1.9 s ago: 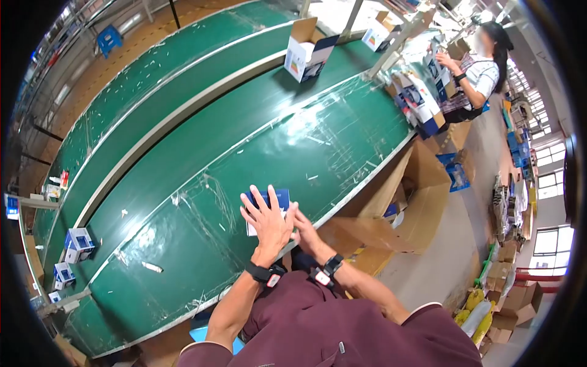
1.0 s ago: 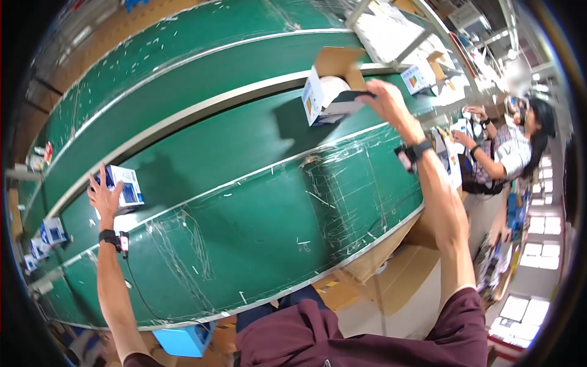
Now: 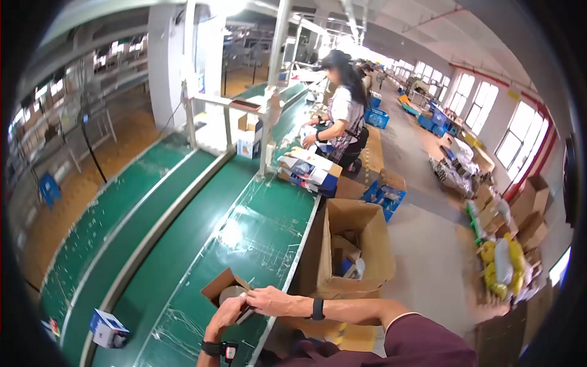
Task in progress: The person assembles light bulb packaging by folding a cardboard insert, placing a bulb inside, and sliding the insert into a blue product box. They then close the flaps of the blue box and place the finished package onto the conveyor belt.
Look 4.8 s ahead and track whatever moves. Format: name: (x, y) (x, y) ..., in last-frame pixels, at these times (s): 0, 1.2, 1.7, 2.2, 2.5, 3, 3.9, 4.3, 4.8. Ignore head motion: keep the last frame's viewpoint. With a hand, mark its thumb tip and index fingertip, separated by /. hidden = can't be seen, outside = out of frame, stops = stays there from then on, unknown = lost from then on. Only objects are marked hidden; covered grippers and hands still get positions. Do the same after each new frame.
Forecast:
blue and white light bulb box: (229, 295) (235, 297) (236, 298) (237, 304) (244, 296) (247, 296) (252, 301) (259, 299) (263, 303)
left hand: (242, 296)/(248, 302) (246, 302)/(248, 301) (189, 304)/(188, 297) (250, 327)/(234, 302) (256, 318)/(245, 305) (250, 322)/(247, 318) (259, 320)/(261, 297) (259, 315)/(267, 296) (261, 322)/(259, 302)
right hand: (252, 306)/(246, 300) (251, 304)/(239, 291) (242, 309)/(245, 301) (244, 302)/(235, 298) (262, 315)/(254, 300) (264, 305)/(264, 304) (260, 287)/(253, 280) (256, 299)/(245, 294) (258, 301)/(245, 297)

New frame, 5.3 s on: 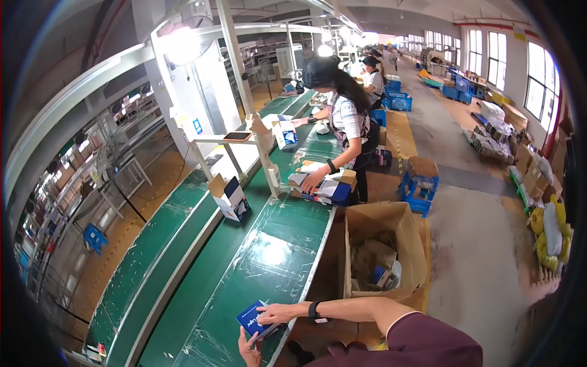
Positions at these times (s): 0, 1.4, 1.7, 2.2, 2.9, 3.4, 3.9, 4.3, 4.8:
blue and white light bulb box: (259, 321) (166, 326) (159, 328) (138, 347) stops
blue and white light bulb box: (230, 199) (230, 199) (195, 216) (228, 260) (256, 283) (241, 289) (236, 294) (233, 295) (222, 292)
left hand: (263, 340)/(256, 332) (166, 325)/(147, 316) (156, 326)/(138, 318) (217, 287)/(214, 278) (252, 294)/(253, 298) (254, 300)/(257, 300) (262, 300)/(267, 298) (259, 301)/(260, 304) (188, 299)/(188, 293)
right hand: (265, 327)/(261, 325) (236, 216)/(227, 202) (224, 205)/(219, 199) (253, 283)/(251, 279) (256, 292)/(252, 287) (260, 298)/(240, 287) (265, 301)/(242, 287) (262, 299)/(247, 288) (255, 294)/(249, 286)

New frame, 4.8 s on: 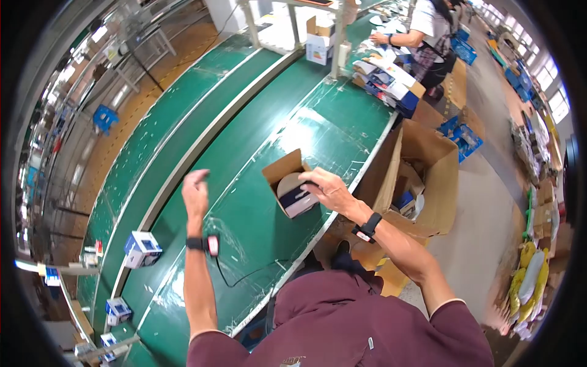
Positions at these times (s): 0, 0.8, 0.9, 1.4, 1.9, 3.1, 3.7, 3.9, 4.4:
blue and white light bulb box: (293, 186) (287, 196) (292, 195) (295, 196) (293, 199) (293, 205) (277, 190) (257, 177) (184, 192)
blue and white light bulb box: (320, 42) (320, 42) (320, 42) (320, 42) (320, 42) (320, 42) (320, 42) (320, 42) (290, 69)
left hand: (210, 185)/(212, 176) (298, 223)/(293, 219) (301, 224)/(297, 220) (295, 226)/(295, 211) (298, 228)/(297, 199) (295, 228)/(289, 213) (290, 186)/(263, 184) (271, 182)/(240, 171) (182, 200)/(162, 187)
right hand: (307, 188)/(303, 177) (309, 214)/(308, 210) (313, 213)/(312, 210) (302, 194)/(300, 177) (299, 207)/(289, 188) (322, 220)/(312, 215) (287, 190)/(286, 175) (291, 164)/(284, 156) (305, 56)/(297, 46)

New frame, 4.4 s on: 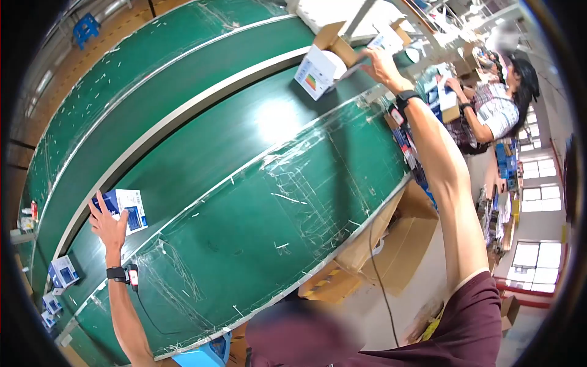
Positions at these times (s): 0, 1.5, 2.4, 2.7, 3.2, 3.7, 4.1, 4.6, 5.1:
blue and white light bulb box: (124, 211) (82, 299) stops
blue and white light bulb box: (324, 66) (377, 295) (367, 286) (387, 311) (328, 297) (352, 294) (372, 285) (356, 265) (356, 283)
left hand: (122, 212)/(96, 190) (321, 251)/(322, 246) (327, 247)/(322, 241) (291, 256)/(295, 247) (238, 280)/(221, 261) (317, 261)/(329, 240) (320, 266)/(343, 237) (316, 268)/(316, 266) (314, 287)/(317, 286)
right hand: (361, 67)/(359, 48) (349, 269)/(357, 263) (334, 259)/(350, 246) (334, 274)/(341, 267) (315, 243)/(315, 233) (328, 274)/(335, 242) (343, 273)/(354, 243) (331, 266)/(335, 263) (346, 284)/(346, 274)

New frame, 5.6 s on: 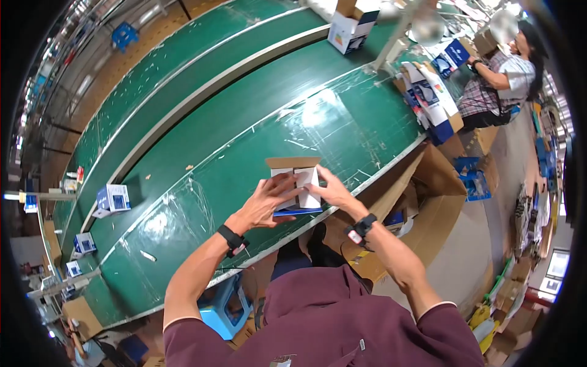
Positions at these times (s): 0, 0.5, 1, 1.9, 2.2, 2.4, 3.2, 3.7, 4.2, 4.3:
blue and white light bulb box: (295, 188) (297, 193) (284, 192) (265, 175) (236, 161) (177, 166) (132, 176) stops
blue and white light bulb box: (351, 27) (351, 27) (351, 27) (351, 27) (351, 27) (351, 27) (292, 121) (288, 172) (286, 177) (283, 173)
left hand: (293, 220)/(302, 186) (291, 219)/(295, 192) (289, 223)/(274, 199) (299, 173)/(270, 157) (253, 155)/(227, 132) (186, 156)/(165, 134) (204, 126)/(196, 113) (297, 181)/(290, 192) (290, 187)/(298, 185) (290, 186)/(290, 183)
right hand: (310, 182)/(310, 163) (300, 217)/(292, 183) (301, 216)/(293, 207) (292, 170)/(289, 159) (308, 138)/(308, 133) (337, 66)/(341, 46) (310, 134)/(306, 130) (306, 183)/(304, 178) (305, 189)/(292, 175) (297, 192)/(285, 175)

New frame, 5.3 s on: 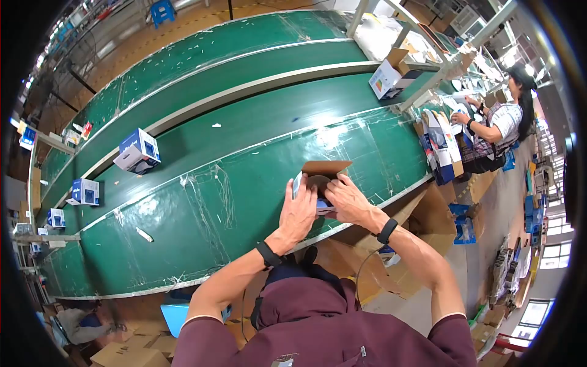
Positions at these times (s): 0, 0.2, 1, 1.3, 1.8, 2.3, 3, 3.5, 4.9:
blue and white light bulb box: (320, 186) (323, 188) (295, 205) (271, 206) (259, 202) (269, 202) (265, 202) (190, 182) (133, 128)
blue and white light bulb box: (392, 76) (392, 76) (392, 76) (392, 76) (392, 76) (392, 76) (392, 76) (392, 76) (335, 98)
left hand: (315, 216)/(314, 188) (313, 218)/(309, 213) (300, 235)/(303, 221) (279, 232)/(278, 202) (275, 233)/(275, 211) (263, 230)/(269, 212) (275, 193)/(243, 181) (230, 169)/(194, 157) (292, 142)/(280, 121)
right hand: (328, 214)/(327, 194) (331, 217)/(328, 211) (301, 206)/(300, 185) (296, 169)/(286, 168) (278, 219)/(265, 196) (288, 221)/(282, 215) (278, 191)/(278, 176) (280, 205)/(275, 204) (348, 103)/(346, 101)

